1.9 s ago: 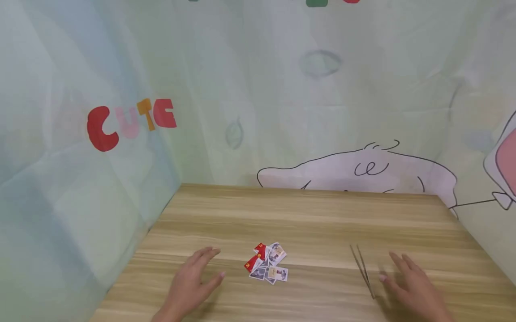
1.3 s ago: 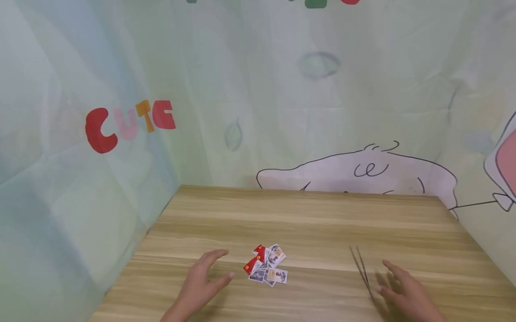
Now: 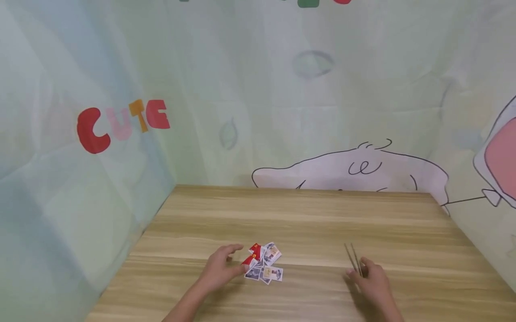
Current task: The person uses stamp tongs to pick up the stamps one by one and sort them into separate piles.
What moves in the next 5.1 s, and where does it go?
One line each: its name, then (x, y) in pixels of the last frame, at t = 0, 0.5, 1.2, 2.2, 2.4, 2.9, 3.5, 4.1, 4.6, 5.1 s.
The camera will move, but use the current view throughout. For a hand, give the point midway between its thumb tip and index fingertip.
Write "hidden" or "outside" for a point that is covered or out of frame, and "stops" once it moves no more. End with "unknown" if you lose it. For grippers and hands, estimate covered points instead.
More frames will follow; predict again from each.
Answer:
metal stamp tongs: (356, 266) (356, 265) (355, 264) (356, 261) (355, 261) (352, 261) (322, 260) (300, 263) (284, 264) (276, 265)
left hand: (237, 255) (238, 258) (238, 271) stops
right hand: (345, 262) (345, 265) (345, 264) (349, 265) (349, 265) (342, 263) (316, 261) (294, 265) (279, 265) (271, 266)

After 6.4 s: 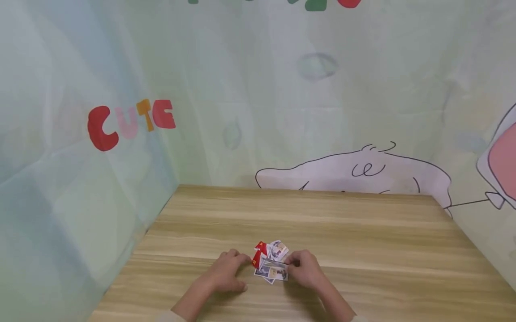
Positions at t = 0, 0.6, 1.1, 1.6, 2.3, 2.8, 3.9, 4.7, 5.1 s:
metal stamp tongs: (281, 264) (292, 262) (304, 259) (311, 255) (319, 242) (328, 236) (332, 231) (336, 227) (339, 227)
red and white stamp: (259, 259) (266, 256) (280, 251) (288, 246) (297, 232) (307, 225) (315, 219) (320, 218) (322, 219)
left hand: (240, 272) (243, 270) (248, 268) (251, 277) stops
right hand: (277, 265) (288, 263) (297, 261) (303, 256) (312, 244) (320, 239) (324, 233) (327, 229) (330, 228)

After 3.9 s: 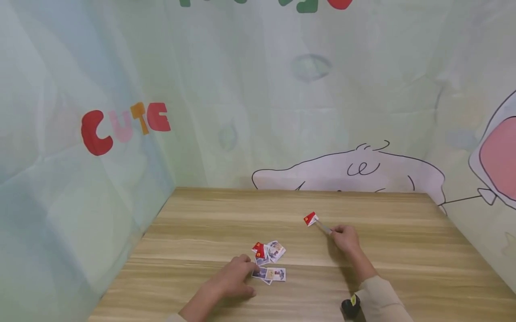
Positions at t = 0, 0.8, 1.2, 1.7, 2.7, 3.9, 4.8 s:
metal stamp tongs: (328, 231) (333, 226) (335, 226) (334, 224) (321, 236) (300, 262) (286, 271)
right hand: (320, 232) (324, 229) (327, 227) (326, 227) (315, 239) (296, 262) (282, 273)

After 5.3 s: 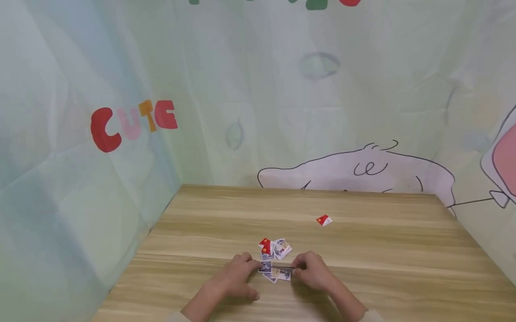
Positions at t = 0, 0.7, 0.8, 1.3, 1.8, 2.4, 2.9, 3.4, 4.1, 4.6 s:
metal stamp tongs: (288, 267) (292, 266) (296, 265) (310, 256) (310, 247) (307, 236) (302, 231) (296, 229) stops
blue-gray stamp with white border: (265, 267) (268, 263) (270, 261) (286, 249) (288, 237) (286, 228) (282, 223) (277, 219) stops
left hand: (252, 279) (250, 276) (253, 275) (257, 270) (261, 268) (267, 268) stops
right hand: (282, 270) (287, 270) (290, 269) (303, 257) (304, 248) (301, 238) (296, 234) (289, 230) stops

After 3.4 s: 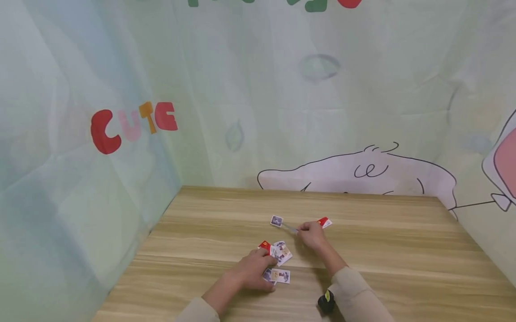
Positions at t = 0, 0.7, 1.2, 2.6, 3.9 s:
metal stamp tongs: (295, 231) (293, 229) (295, 228) (309, 257) (311, 258)
right hand: (288, 232) (286, 230) (288, 231) (304, 257) (305, 258)

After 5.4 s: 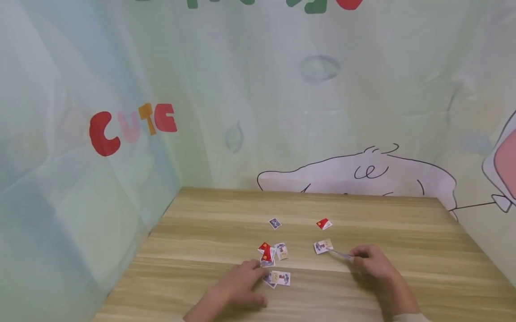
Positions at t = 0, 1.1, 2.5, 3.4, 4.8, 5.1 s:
metal stamp tongs: (348, 256) (377, 249) (391, 249) (387, 252) (359, 252) (351, 256)
beige illustrated stamp: (323, 246) (355, 234) (368, 234) (363, 236) stops
left hand: (259, 283) (268, 294) stops
right hand: (339, 256) (370, 249) (382, 249) (379, 254) (352, 254) (344, 257)

